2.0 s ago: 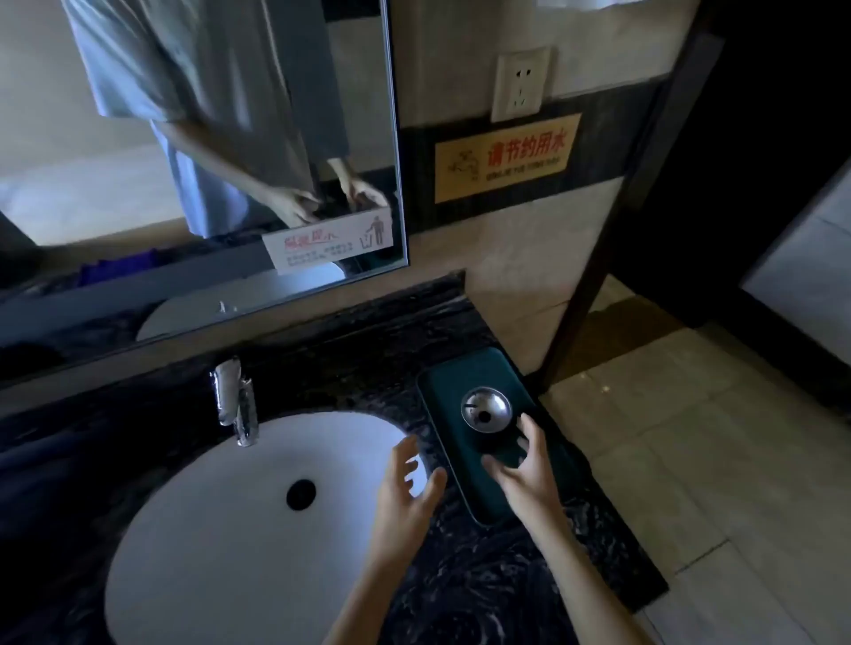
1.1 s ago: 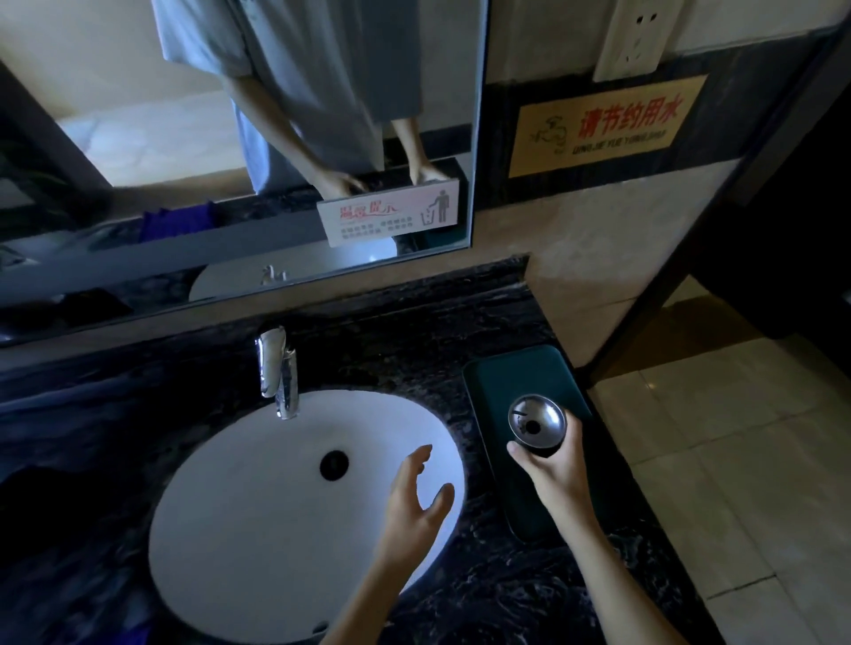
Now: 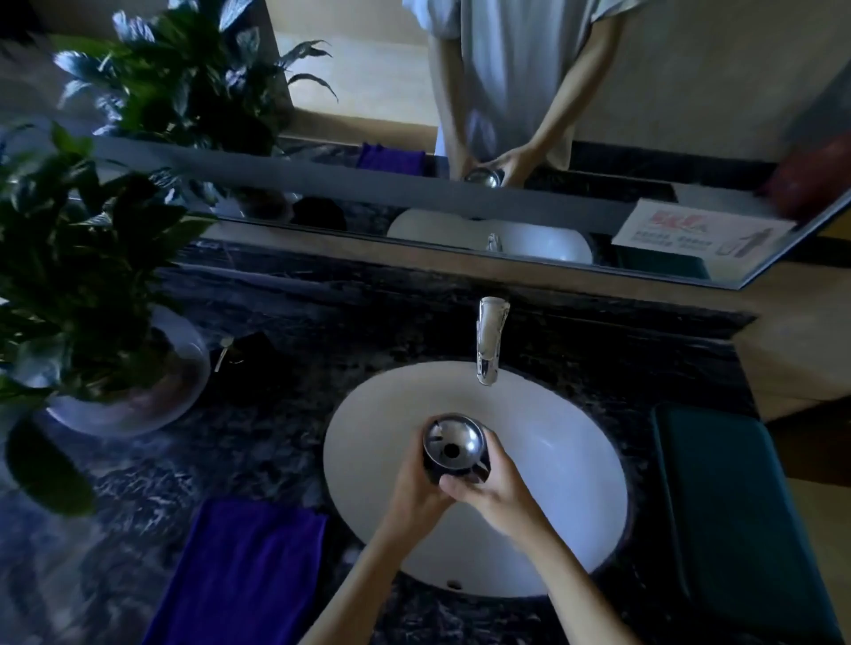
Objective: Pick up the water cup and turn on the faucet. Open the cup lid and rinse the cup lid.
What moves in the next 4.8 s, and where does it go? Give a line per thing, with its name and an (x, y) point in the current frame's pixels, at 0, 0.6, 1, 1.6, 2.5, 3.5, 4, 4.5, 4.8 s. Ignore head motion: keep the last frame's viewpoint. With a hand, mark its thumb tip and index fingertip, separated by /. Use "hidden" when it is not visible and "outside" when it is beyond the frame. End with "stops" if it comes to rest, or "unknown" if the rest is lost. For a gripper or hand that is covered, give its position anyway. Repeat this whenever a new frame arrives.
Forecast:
dark green metal cup: (455, 452) (422, 417) (426, 413) (430, 415) (446, 422) (445, 422) (385, 341) (377, 331) (378, 329)
round silver lid with a hole: (453, 443) (423, 409) (427, 404) (431, 406) (450, 413) (488, 403) (494, 413) (486, 413) (483, 408)
left hand: (469, 474)/(446, 423) (443, 438)/(418, 398) (448, 432)/(422, 392) (449, 436)/(427, 396) (471, 437)/(451, 402) (458, 451)/(443, 402) (411, 359)/(380, 326) (387, 356)/(351, 334) (461, 408)/(471, 392)
right hand: (438, 479)/(449, 433) (488, 342)/(477, 350) (487, 337)/(485, 352) (487, 326)/(488, 340) (451, 410)/(450, 413) (489, 400)/(479, 404) (494, 406)/(492, 413) (487, 405)/(480, 416) (482, 399)/(474, 408)

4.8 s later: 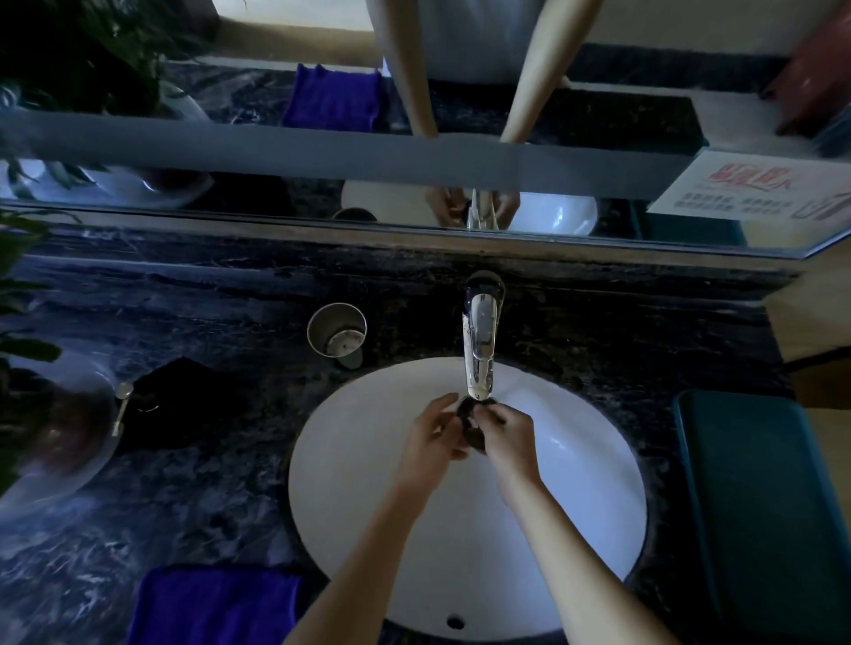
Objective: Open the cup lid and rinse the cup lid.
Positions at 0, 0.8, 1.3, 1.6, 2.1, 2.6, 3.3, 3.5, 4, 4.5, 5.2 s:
round silver lid with a hole: (476, 423) (472, 414) (468, 423) (472, 419) (477, 407) (464, 413) (460, 409) (465, 411) (459, 420) (466, 423) (462, 411)
left hand: (450, 420)/(460, 399) (464, 420)/(486, 411) (450, 405)/(477, 409) (446, 406)/(467, 399) (449, 410)/(470, 400) (451, 426)/(470, 424) (453, 422)/(459, 406) (450, 413)/(461, 424) (438, 424)/(452, 436) (441, 427)/(455, 432) (447, 409)/(450, 415)
right hand: (474, 408)/(465, 420) (483, 412)/(472, 385) (488, 415)/(475, 399) (491, 410)/(477, 404) (497, 407)/(483, 400) (477, 409)/(464, 399) (492, 404)/(488, 409) (478, 403)/(473, 412) (486, 411)/(471, 424) (479, 417)/(476, 419) (481, 401)/(480, 410)

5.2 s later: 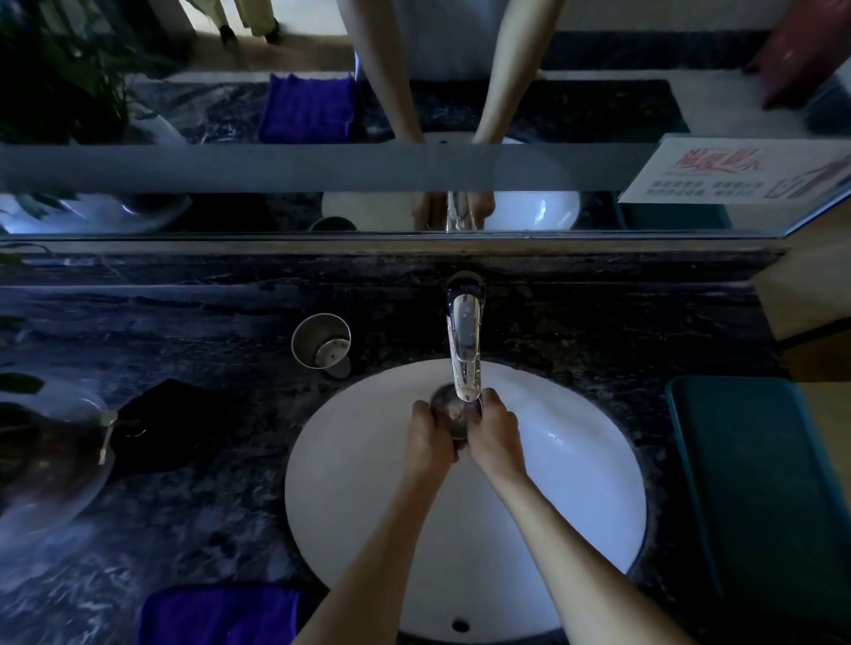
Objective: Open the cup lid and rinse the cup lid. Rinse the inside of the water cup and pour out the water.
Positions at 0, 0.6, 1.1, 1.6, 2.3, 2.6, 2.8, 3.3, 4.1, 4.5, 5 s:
dark green metal cup: (323, 346) (323, 346) (323, 346) (323, 346) (323, 346) (323, 346) (324, 346) (367, 364) (462, 413) (462, 423) (456, 419)
round silver lid with a hole: (455, 412) (455, 405) (452, 406) (466, 414) (477, 428) (493, 423) (494, 429) (505, 429) (543, 425) stops
left hand: (440, 411)/(444, 417) (443, 413)/(458, 399) (441, 424)/(458, 409) (465, 425)/(476, 417) (455, 434)/(465, 444) (360, 397)/(312, 389) (357, 360)/(275, 348) (401, 375)/(350, 350) (489, 439)/(457, 392) (492, 439)/(461, 403) (489, 441)/(456, 400)
right hand: (473, 402)/(473, 410) (470, 407)/(468, 406) (467, 403)/(465, 409) (493, 405)/(476, 390) (497, 424)/(494, 440) (507, 428)/(501, 431) (510, 436)/(503, 438) (518, 438)/(511, 439) (552, 434)/(547, 440) (561, 440)/(560, 448) (558, 441)/(555, 448)

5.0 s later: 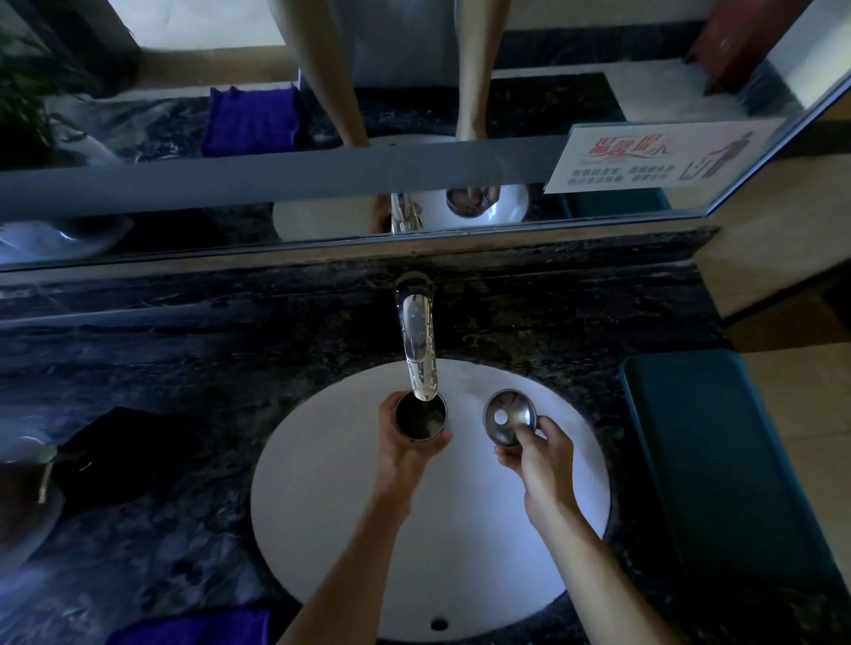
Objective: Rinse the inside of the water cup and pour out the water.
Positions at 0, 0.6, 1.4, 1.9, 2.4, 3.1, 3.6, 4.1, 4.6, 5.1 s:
dark green metal cup: (420, 419) (436, 430) (438, 429) (418, 413) (423, 421) (423, 418) (424, 419) (414, 414) (421, 417) (437, 433)
round silver lid with a hole: (509, 418) (509, 419) (488, 403) (483, 412) (498, 418) (491, 420) (485, 420) (491, 421) stops
left hand: (452, 438)/(419, 400) (416, 391)/(439, 401) (450, 407)/(442, 407) (448, 431)/(418, 395) (453, 445)/(420, 400) (447, 446)/(418, 400) (445, 443)/(416, 398) (440, 442)/(415, 399) (448, 439)/(421, 405) (422, 391)/(443, 405)
right hand: (520, 430)/(516, 438) (518, 431)/(517, 439) (490, 418)/(481, 412) (483, 413)/(473, 404) (504, 436)/(495, 426) (498, 438)/(489, 427) (493, 437)/(484, 427) (497, 440)/(489, 431) (498, 439)/(491, 432) (501, 437)/(495, 428)

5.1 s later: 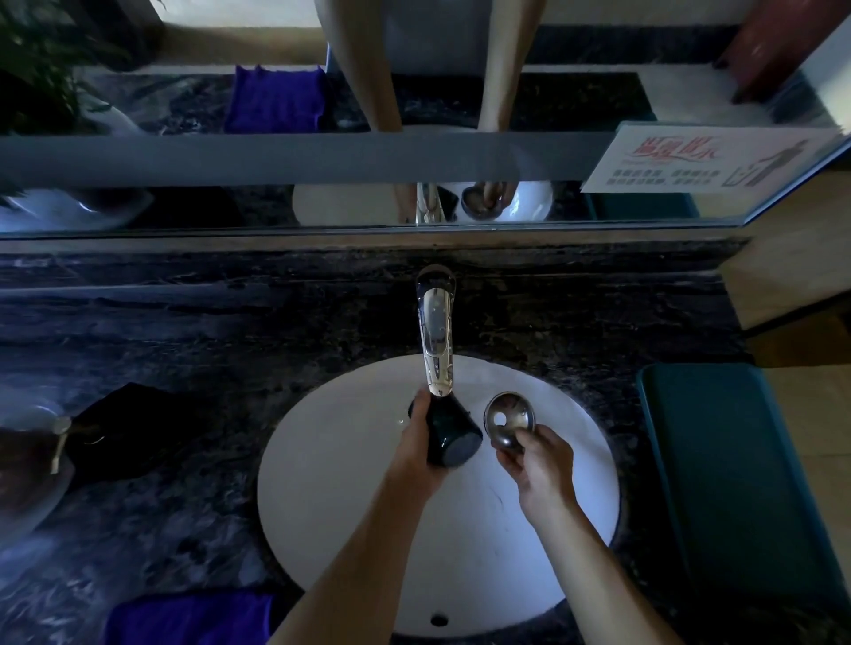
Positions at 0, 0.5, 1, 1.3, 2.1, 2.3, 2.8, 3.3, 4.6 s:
dark green metal cup: (447, 430) (424, 414) (444, 417) (439, 426) (433, 426) (405, 432) (382, 451) (426, 448) (447, 427)
round silver lid with a hole: (509, 422) (511, 420) (512, 424) (508, 422) (493, 416) (462, 412) (444, 399) (456, 421) (433, 410)
left hand: (434, 387)/(455, 401) (420, 387)/(430, 398) (427, 389)/(447, 397) (430, 394)/(444, 407) (427, 385)/(440, 403) (393, 395)/(413, 408) (390, 424)/(390, 428) (444, 473)/(432, 431) (458, 431)/(431, 393)
right hand: (512, 438)/(506, 429) (514, 438)/(509, 433) (515, 442)/(509, 435) (511, 441)/(506, 436) (500, 435)/(490, 427) (465, 432)/(452, 420) (431, 420)/(425, 407) (470, 421)/(453, 422) (457, 393)/(437, 396)

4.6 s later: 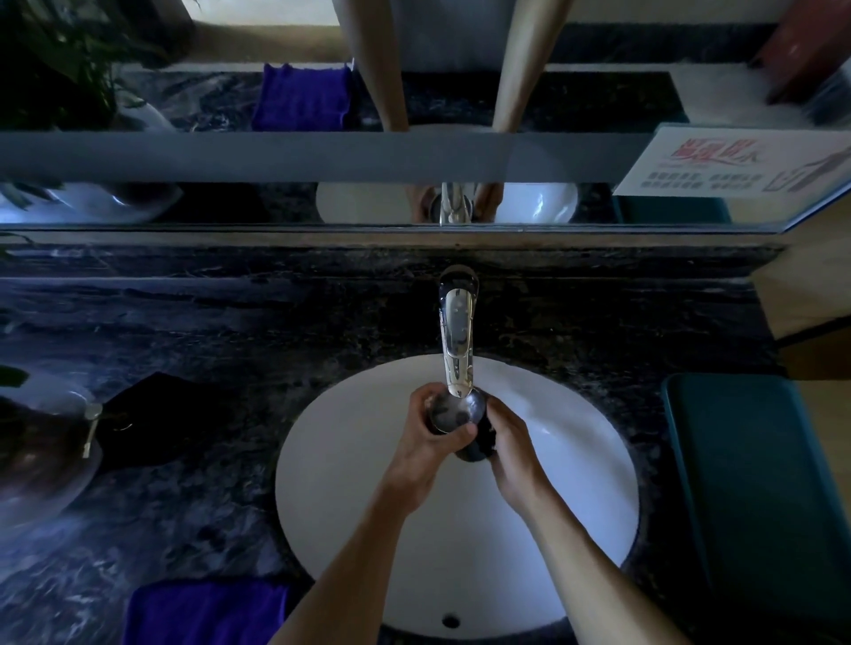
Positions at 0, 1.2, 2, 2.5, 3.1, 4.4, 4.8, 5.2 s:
dark green metal cup: (465, 428) (459, 419) (460, 420) (471, 429) (496, 423) (467, 449) (462, 446) (438, 445)
round silver lid with a hole: (451, 411) (439, 413) (430, 431) (433, 438) (422, 438) (433, 448) (430, 431) (410, 428)
left hand: (476, 433)/(449, 394) (472, 438)/(433, 399) (428, 408)/(447, 407) (428, 412)/(452, 417) (417, 410)/(424, 410) (438, 411)/(457, 418) (461, 443)/(444, 403) (451, 454)/(417, 415)
right hand: (476, 395)/(456, 397) (475, 420)/(467, 406) (460, 419)/(478, 380) (474, 427)/(488, 396) (493, 419)/(516, 384) (479, 435)/(480, 426) (485, 425)/(464, 434) (475, 423)/(438, 432)

